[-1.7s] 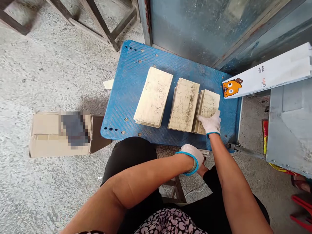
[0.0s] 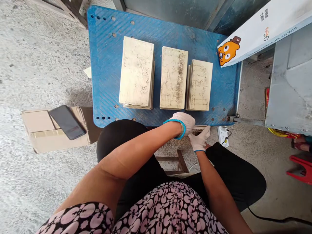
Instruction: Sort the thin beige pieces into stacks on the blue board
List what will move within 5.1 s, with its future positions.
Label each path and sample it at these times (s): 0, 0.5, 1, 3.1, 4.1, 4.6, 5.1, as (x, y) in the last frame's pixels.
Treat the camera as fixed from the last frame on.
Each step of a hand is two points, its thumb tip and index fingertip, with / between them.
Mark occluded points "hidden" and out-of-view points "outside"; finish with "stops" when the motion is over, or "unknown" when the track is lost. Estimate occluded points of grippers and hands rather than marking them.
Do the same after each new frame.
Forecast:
thin beige piece: hidden (210, 139) (220, 122) (200, 84) stops
thin beige piece: hidden hidden hidden hidden (209, 136) (213, 123) (208, 96)
left hand: (191, 130)/(189, 126) (189, 140)/(191, 136) (208, 130)/(201, 133) (192, 128)/(192, 124) (189, 139)/(191, 134) (209, 126)/(202, 130) (208, 105)/(200, 111)
right hand: (188, 131)/(210, 126) (203, 139)/(228, 132) (205, 134)/(234, 125) (199, 126)/(220, 122) (200, 135)/(224, 126) (200, 135)/(227, 124) unknown

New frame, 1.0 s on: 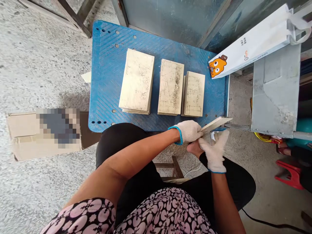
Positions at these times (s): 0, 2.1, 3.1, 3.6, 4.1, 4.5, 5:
thin beige piece: (213, 126) (195, 93) (195, 93) (195, 93) (195, 93) hidden hidden
thin beige piece: hidden hidden (203, 139) (207, 126) (202, 102) (197, 89) (194, 87)
left hand: (203, 134)/(196, 137) (188, 132)/(187, 129) (185, 143)/(187, 138) (203, 130)/(197, 134) (202, 111)/(195, 116) (190, 131)/(188, 128) (190, 132)/(187, 130)
right hand: (200, 138)/(225, 130) (194, 131)/(213, 127) (195, 140)/(216, 131) (196, 139)/(219, 129) unknown

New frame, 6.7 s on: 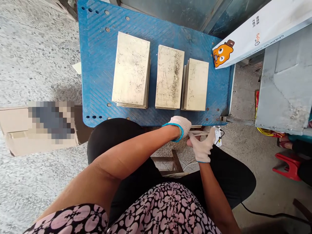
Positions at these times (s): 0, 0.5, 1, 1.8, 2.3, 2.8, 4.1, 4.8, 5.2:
thin beige piece: (197, 133) (211, 126) (211, 108) (196, 77) (196, 82) stops
thin beige piece: hidden hidden hidden hidden hidden hidden (208, 136) (206, 114) (207, 94)
left hand: (184, 133)/(185, 129) (198, 133)/(194, 133) (206, 111)/(198, 121) unknown

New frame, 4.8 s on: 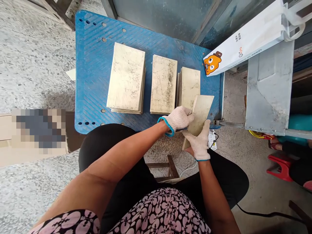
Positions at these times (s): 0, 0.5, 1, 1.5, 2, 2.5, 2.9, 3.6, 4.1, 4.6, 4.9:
thin beige piece: (199, 118) (196, 98) (185, 84) (184, 84) (185, 85) (184, 85) (189, 88) stops
thin beige piece: hidden hidden hidden hidden hidden hidden hidden (187, 131) (187, 136) (194, 128) (192, 121)
left hand: (194, 115)/(187, 123) (190, 125)/(184, 124) (183, 135)/(182, 134) (182, 136)/(182, 136) (183, 137)/(182, 137) (183, 138)/(182, 138) (177, 140)/(180, 135) (176, 139)/(177, 136) (188, 134)/(185, 133) (192, 107)/(188, 115) (187, 101)/(183, 111)

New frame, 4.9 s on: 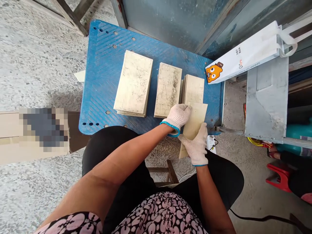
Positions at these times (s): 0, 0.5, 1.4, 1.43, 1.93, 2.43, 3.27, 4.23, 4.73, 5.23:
thin beige piece: (194, 125) (202, 103) (195, 92) (195, 92) (194, 98) stops
left hand: (191, 107)/(186, 116) (195, 118)/(190, 122) (188, 140)/(185, 137) (188, 140)/(185, 138) (188, 143)/(186, 138) (182, 153)/(177, 148) (172, 168)/(164, 172) (169, 175)/(166, 171) (169, 173)/(169, 169) (161, 177)/(161, 170)
right hand: (180, 135)/(204, 123) (190, 111)/(209, 102) (185, 99)/(203, 92) (186, 99)/(203, 92) (203, 86)/(201, 94) (185, 137)/(181, 141) unknown

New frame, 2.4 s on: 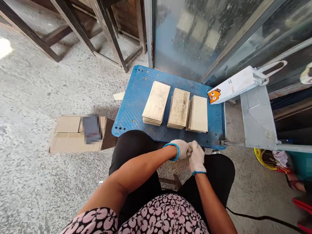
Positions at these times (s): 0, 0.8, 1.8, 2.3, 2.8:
left hand: (190, 156)/(186, 153) (181, 171)/(173, 174) (178, 178)/(175, 175) (178, 176)/(177, 174) (170, 179)/(170, 175)

